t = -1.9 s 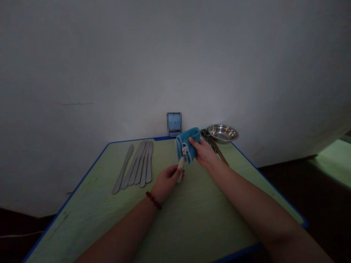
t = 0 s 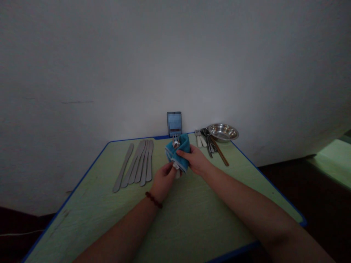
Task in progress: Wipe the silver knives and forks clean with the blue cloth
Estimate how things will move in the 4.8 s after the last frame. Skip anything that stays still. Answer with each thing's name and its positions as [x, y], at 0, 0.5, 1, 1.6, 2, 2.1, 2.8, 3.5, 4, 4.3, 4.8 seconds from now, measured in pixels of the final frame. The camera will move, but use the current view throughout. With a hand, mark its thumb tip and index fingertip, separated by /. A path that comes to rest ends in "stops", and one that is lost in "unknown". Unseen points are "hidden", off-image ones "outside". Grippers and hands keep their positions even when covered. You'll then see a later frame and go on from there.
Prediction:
blue cloth: [178, 153] [179, 152] [182, 151] [183, 149] [185, 148] [185, 147] [188, 144] [191, 142] [191, 142] [187, 144] [186, 144]
white-handled fork: [176, 149] [178, 149] [179, 155] [179, 162] [180, 161] [181, 161] [181, 161] [182, 160] [177, 156] [177, 152] [177, 153]
left hand: [179, 164]/[183, 167] [181, 165]/[183, 174] [181, 165]/[184, 172] [183, 166]/[185, 173] [183, 168]/[186, 172] [184, 168]/[186, 171] [178, 165]/[182, 168] [177, 167]/[182, 167] [175, 165]/[177, 161] stops
right hand: [178, 152]/[179, 147] [178, 151]/[180, 145] [181, 146]/[181, 143] [183, 143]/[183, 143] [185, 141]/[184, 142] [186, 140]/[185, 141] [189, 136]/[190, 137] [193, 133]/[193, 135] [197, 132]/[195, 133] [193, 134]/[191, 135] [189, 138]/[190, 137]

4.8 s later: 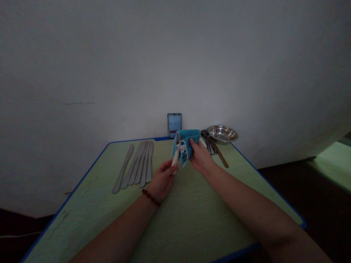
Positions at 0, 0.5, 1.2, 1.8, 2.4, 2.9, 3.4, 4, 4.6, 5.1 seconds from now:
blue cloth: [186, 145] [185, 146] [183, 148] [185, 146] [184, 147] [185, 146] [186, 145] [187, 144] [194, 138] [195, 138]
white-handled fork: [177, 153] [177, 156] [179, 162] [182, 163] [184, 165] [184, 164] [184, 163] [185, 163] [186, 163] [179, 158]
left hand: [177, 167]/[175, 162] [178, 166]/[175, 162] [182, 169]/[179, 166] [184, 171]/[180, 168] [186, 171]/[186, 169] [186, 173]/[187, 169] [186, 172]/[186, 171] [186, 173]/[186, 171] [187, 175]/[186, 174] [181, 168]/[181, 166]
right hand: [190, 139]/[190, 138] [188, 140]/[188, 139] [181, 147]/[181, 145] [184, 145]/[184, 143] [183, 145]/[182, 144] [184, 144]/[184, 144] [186, 144]/[186, 144] [187, 142]/[187, 142] [195, 137]/[195, 134] [199, 133]/[197, 131]

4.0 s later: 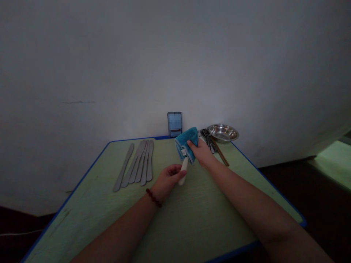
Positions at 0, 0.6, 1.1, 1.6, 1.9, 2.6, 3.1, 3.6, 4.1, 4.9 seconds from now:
blue cloth: [187, 143] [195, 137] [196, 137] [180, 153] [184, 156] [188, 158] [186, 158] [187, 159] [185, 158] [184, 158]
white-handled fork: [185, 162] [186, 162] [179, 157] [172, 154] [177, 154] [186, 152] [188, 148] stops
left hand: [186, 172]/[186, 170] [188, 174]/[186, 173] [181, 167]/[181, 165] [176, 164]/[175, 159] [179, 167]/[178, 160] [187, 176]/[190, 169] [188, 177]/[190, 174] [188, 175]/[187, 170] [188, 175]/[186, 170] [184, 177]/[185, 171]
right hand: [188, 141]/[187, 141] [195, 136]/[195, 133] [199, 132]/[197, 130] [181, 147]/[179, 148] [186, 150]/[183, 151] [189, 152]/[187, 153] [186, 156]/[185, 156] [190, 152]/[188, 154] [188, 155]/[185, 155] [184, 159]/[185, 158]

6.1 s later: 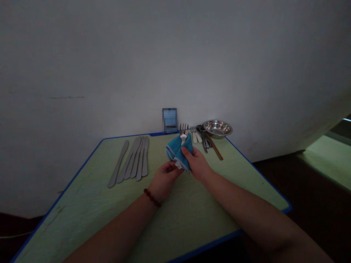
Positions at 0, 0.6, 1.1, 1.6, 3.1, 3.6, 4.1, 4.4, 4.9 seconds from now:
blue cloth: [179, 151] [178, 153] [178, 156] [175, 160] [170, 160] [172, 160] [174, 160] [176, 162] [177, 163]
white-handled fork: [183, 140] [181, 141] [174, 146] [168, 151] [158, 155] stops
left hand: [183, 168]/[182, 165] [181, 169]/[180, 166] [172, 158]/[171, 155] [170, 158]/[170, 155] [167, 158]/[166, 159] [168, 158]/[166, 159] [171, 160]/[171, 157] [170, 159]/[170, 157] [166, 157]/[167, 156]
right hand: [182, 149]/[179, 149] [179, 152]/[178, 151] [175, 158]/[175, 156] [171, 164]/[170, 158] [172, 168]/[172, 158] [173, 167]/[173, 158] [173, 168]/[173, 157] [172, 167]/[173, 160] [173, 164]/[172, 162]

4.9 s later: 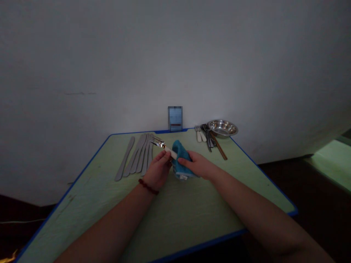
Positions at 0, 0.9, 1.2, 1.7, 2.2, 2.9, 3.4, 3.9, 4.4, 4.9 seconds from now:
blue cloth: [182, 159] [180, 159] [178, 157] [178, 155] [180, 159] [180, 163] [183, 163] [193, 153] [187, 160] [188, 156]
white-handled fork: [166, 149] [164, 150] [163, 150] [164, 152] [164, 148] [164, 146] [171, 140] [184, 133] [193, 130] [196, 132]
left hand: [172, 153]/[172, 152] [170, 151]/[170, 153] [169, 152]/[168, 154] [167, 153]/[167, 155] [167, 150]/[168, 151] [171, 151]/[168, 144] [180, 146]/[177, 141] [190, 133]/[190, 132] [199, 128]/[198, 127] [199, 125]/[199, 127]
right hand: [178, 160]/[177, 158] [177, 163]/[177, 157] [177, 165]/[177, 154] [177, 162]/[179, 150] [178, 162]/[177, 156] [178, 161]/[177, 159] [182, 157]/[182, 159] [193, 147]/[194, 150] [189, 160]/[191, 162] [189, 161]/[191, 162]

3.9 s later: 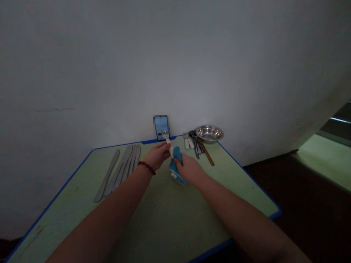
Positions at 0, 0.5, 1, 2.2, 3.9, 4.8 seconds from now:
blue cloth: [177, 165] [169, 174] [170, 169] [171, 169] [167, 187] [166, 187]
white-handled fork: [169, 144] [179, 139] [183, 140] stops
left hand: [172, 145]/[173, 144] [183, 138]/[182, 136] [184, 133]/[185, 135] [185, 138]/[184, 139] [96, 176]/[98, 175] [106, 181]/[109, 181]
right hand: [175, 159]/[178, 161] [171, 174]/[175, 174] [171, 174]/[175, 175] [173, 173]/[176, 174] [164, 182]/[171, 182] [164, 183]/[171, 182]

